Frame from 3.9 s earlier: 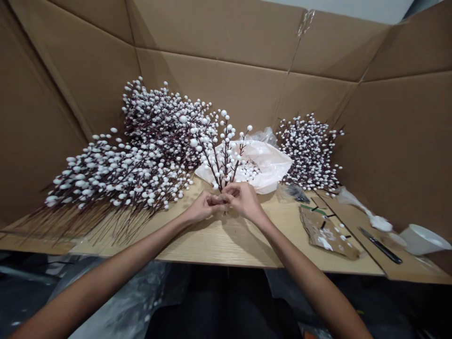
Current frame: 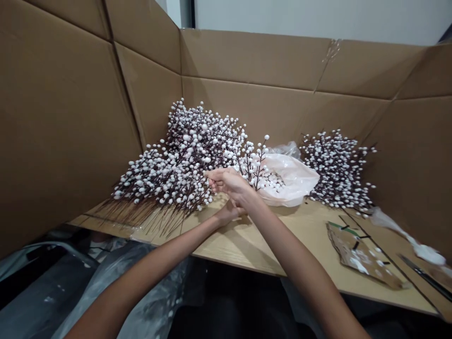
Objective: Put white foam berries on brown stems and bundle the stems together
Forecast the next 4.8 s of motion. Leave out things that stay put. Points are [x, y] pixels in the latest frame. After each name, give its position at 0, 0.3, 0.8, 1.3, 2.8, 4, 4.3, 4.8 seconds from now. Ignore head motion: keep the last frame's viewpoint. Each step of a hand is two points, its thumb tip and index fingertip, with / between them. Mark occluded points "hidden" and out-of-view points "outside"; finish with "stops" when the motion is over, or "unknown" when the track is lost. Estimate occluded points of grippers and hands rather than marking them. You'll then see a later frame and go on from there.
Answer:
brown stem with white berries: [209, 160] [216, 148] [269, 121] [289, 167] [277, 168] hidden hidden hidden
right hand: [205, 174]/[208, 180] [208, 163]/[211, 167] [259, 159]/[263, 160] [273, 200]/[273, 198] [265, 205]/[265, 204] [261, 209]/[254, 204] [260, 210]/[254, 205] [256, 207]/[253, 206]

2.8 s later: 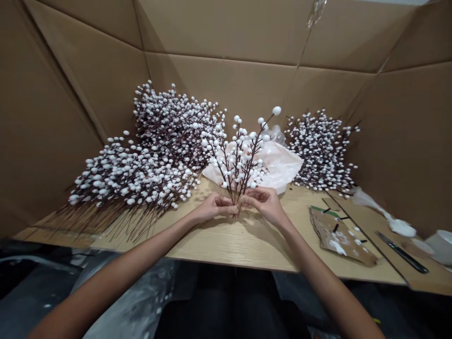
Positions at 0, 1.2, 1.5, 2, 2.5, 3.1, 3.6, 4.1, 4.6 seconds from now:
right hand: [240, 198]/[242, 196] [238, 202]/[231, 197] [238, 203]/[231, 199] [234, 200]/[231, 199] [241, 211]/[233, 203] [239, 212]/[232, 204] [236, 213]/[233, 205] [235, 213]/[233, 205] [241, 212]/[241, 195]

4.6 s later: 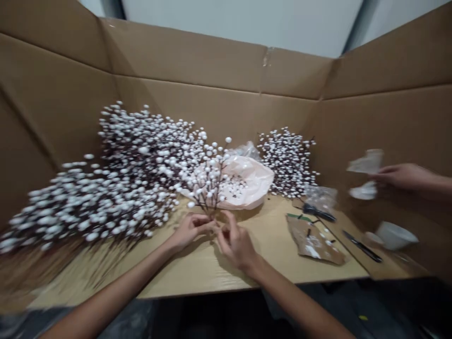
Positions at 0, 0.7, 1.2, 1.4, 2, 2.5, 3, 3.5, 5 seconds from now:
bunch of white berry stems: [206, 181] [209, 181] [211, 180] [209, 180] [202, 178] [200, 178] [198, 179] [195, 180] [207, 175]
left hand: [218, 227]/[216, 231] [216, 229]/[217, 231] [218, 229]/[219, 229] [217, 228]/[218, 229] [216, 219]/[217, 226] [215, 220]/[215, 224] [215, 218]/[215, 224] [214, 218]/[214, 223] [218, 230]/[216, 233]
right hand: [221, 231]/[220, 212] [219, 232]/[211, 219] [219, 231]/[210, 218] [216, 223]/[210, 217] [218, 217]/[219, 229] [215, 219]/[217, 229] [214, 220]/[215, 229] [214, 220]/[216, 229] [222, 222]/[216, 222]

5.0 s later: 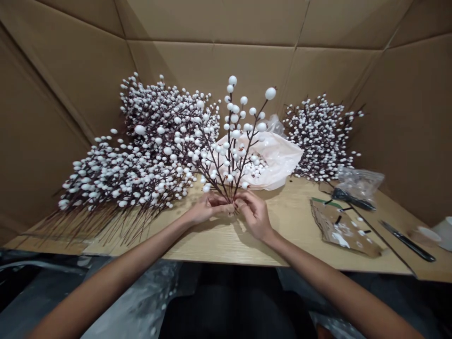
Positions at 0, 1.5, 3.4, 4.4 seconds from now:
bunch of white berry stems: [225, 151] [225, 150] [230, 160] hidden
left hand: [235, 208]/[233, 211] [235, 210]/[233, 214] [233, 198]/[234, 199] unknown
right hand: [239, 201]/[233, 201] [241, 205]/[234, 206] [131, 195]/[124, 195] [145, 146]/[159, 149]

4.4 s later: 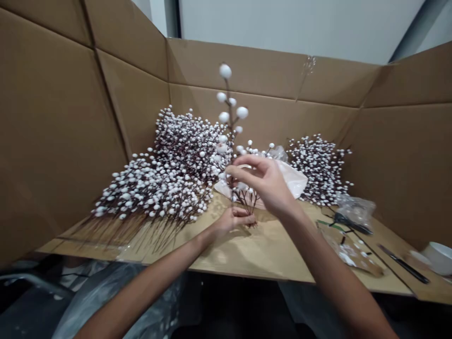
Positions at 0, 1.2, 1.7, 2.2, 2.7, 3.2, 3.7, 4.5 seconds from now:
brown stem with white berries: [232, 132] [259, 173] [258, 175] [259, 174] hidden hidden hidden hidden
right hand: [227, 170]/[228, 171] [256, 184]/[257, 186] [255, 183]/[255, 186] [257, 207]/[262, 205] [253, 210]/[258, 212] [253, 209]/[255, 212] [254, 225]/[255, 215] [256, 225]/[255, 215]

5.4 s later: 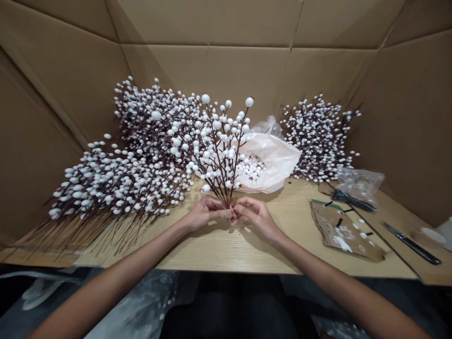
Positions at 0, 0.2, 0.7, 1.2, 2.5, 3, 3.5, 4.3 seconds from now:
bunch of white berry stems: [218, 155] [218, 156] [220, 157] [220, 158] hidden [225, 166] [223, 165] [219, 163]
brown stem with white berries: hidden hidden hidden hidden hidden [162, 190] [215, 106] [236, 152]
right hand: [234, 207]/[234, 209] [234, 208]/[234, 209] [235, 209]/[234, 208] [233, 210]/[234, 209] [118, 226]/[129, 233] [130, 211]/[132, 216] [205, 197]/[212, 190] [225, 198]/[232, 196]

